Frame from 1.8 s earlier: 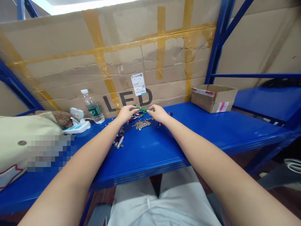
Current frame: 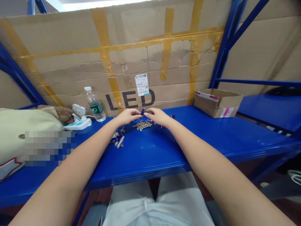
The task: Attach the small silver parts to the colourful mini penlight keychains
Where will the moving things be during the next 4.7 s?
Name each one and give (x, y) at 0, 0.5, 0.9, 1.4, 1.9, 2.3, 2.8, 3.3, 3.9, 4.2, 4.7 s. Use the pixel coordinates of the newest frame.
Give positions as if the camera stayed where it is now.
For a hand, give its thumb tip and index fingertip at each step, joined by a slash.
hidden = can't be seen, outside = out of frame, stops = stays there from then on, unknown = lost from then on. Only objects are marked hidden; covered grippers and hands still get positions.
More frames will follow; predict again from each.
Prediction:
blue-purple mini penlight keychain: (142, 113) (148, 118) (148, 120) (147, 122) (147, 123) (147, 122) (147, 120) (148, 119) (147, 117) (148, 116) (149, 118)
left hand: (140, 116)/(141, 115) (140, 129)/(140, 129) (137, 130)/(140, 130) (136, 127)/(140, 125) (139, 131)/(139, 132) (140, 122)/(143, 118) (145, 120)/(146, 115) (140, 125)/(141, 124) (140, 128)/(140, 128) (144, 119)/(144, 117) (145, 122)/(147, 120)
right hand: (145, 114)/(145, 115) (147, 121)/(152, 123) (148, 124)/(152, 125) (147, 126)/(151, 128) (146, 126)/(150, 128) (147, 126)/(151, 127) (146, 123)/(149, 125) (148, 122)/(148, 122) (147, 119)/(145, 118) (147, 119)/(146, 118) (149, 120)/(147, 120)

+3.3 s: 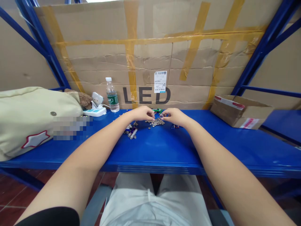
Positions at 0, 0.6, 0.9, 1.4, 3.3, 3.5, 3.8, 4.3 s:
left hand: (154, 120)/(154, 120) (153, 123)/(152, 123) (159, 115)/(160, 113) (160, 118)/(162, 117) (143, 115)/(141, 115) (153, 124)/(153, 125) (150, 123)/(152, 124) (156, 116)/(157, 116)

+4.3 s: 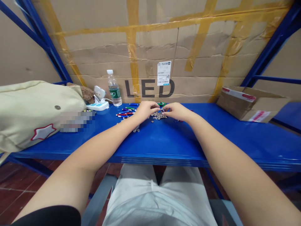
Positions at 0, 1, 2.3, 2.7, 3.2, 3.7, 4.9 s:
left hand: (159, 109)/(160, 109) (148, 118)/(149, 119) (158, 110)/(159, 110) (158, 111)/(164, 108) (160, 112)/(164, 109) (157, 109)/(158, 109) (152, 121)/(154, 121)

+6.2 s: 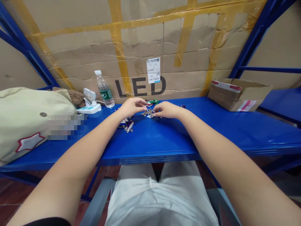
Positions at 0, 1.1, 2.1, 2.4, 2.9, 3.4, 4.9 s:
blue-purple mini penlight keychain: (154, 111) (152, 107) (153, 107) (155, 104) (168, 94) (185, 85) (157, 99)
left hand: (147, 110)/(148, 105) (151, 110)/(150, 106) (152, 106)/(148, 103) (154, 103)/(150, 100) (168, 93)/(164, 90) (180, 112)/(180, 113) (154, 101)/(151, 105)
right hand: (154, 115)/(156, 116) (151, 108)/(157, 113) (150, 111)/(155, 112) (152, 103)/(155, 111) (168, 93)/(172, 99) (184, 82)/(183, 89) (154, 100)/(155, 103)

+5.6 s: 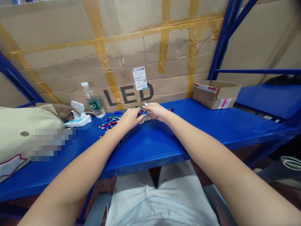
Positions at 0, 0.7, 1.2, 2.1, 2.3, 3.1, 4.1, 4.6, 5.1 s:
red mini penlight keychain: hidden hidden hidden hidden hidden hidden (146, 107) (149, 117) (148, 116)
left hand: (144, 115)/(143, 114) (141, 115)/(137, 114) (139, 113)/(135, 113) (139, 109)/(138, 113) (140, 104)/(138, 109) (125, 107)/(124, 108) (145, 112)/(144, 111) (144, 122)/(144, 122) (145, 118)/(146, 115)
right hand: (143, 106)/(145, 109) (143, 111)/(146, 115) (145, 117)/(151, 116) (146, 103)/(150, 106) (150, 101)/(150, 102) (153, 99)/(151, 100) (145, 108)/(146, 111) (152, 120)/(150, 120) (150, 119)/(149, 119)

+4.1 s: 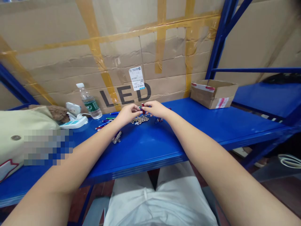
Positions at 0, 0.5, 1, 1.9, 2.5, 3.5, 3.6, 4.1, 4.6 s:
red mini penlight keychain: (143, 108) (147, 117) (145, 116) (145, 118) (144, 118) (145, 117) (146, 114) (145, 116) (145, 118)
left hand: (142, 113)/(140, 112) (141, 123)/(141, 123) (142, 118)/(143, 116) (138, 121)/(139, 116) (141, 120)/(143, 116) (143, 125)/(143, 124) (144, 125)/(144, 125) (140, 127)/(141, 125) (140, 121)/(142, 117)
right hand: (142, 108)/(143, 112) (149, 121)/(147, 121) (147, 120)/(146, 120) (146, 122)/(144, 122) (146, 122)/(144, 122) (148, 119)/(144, 118) (148, 117)/(145, 117) (148, 120)/(144, 119) (147, 121)/(143, 121)

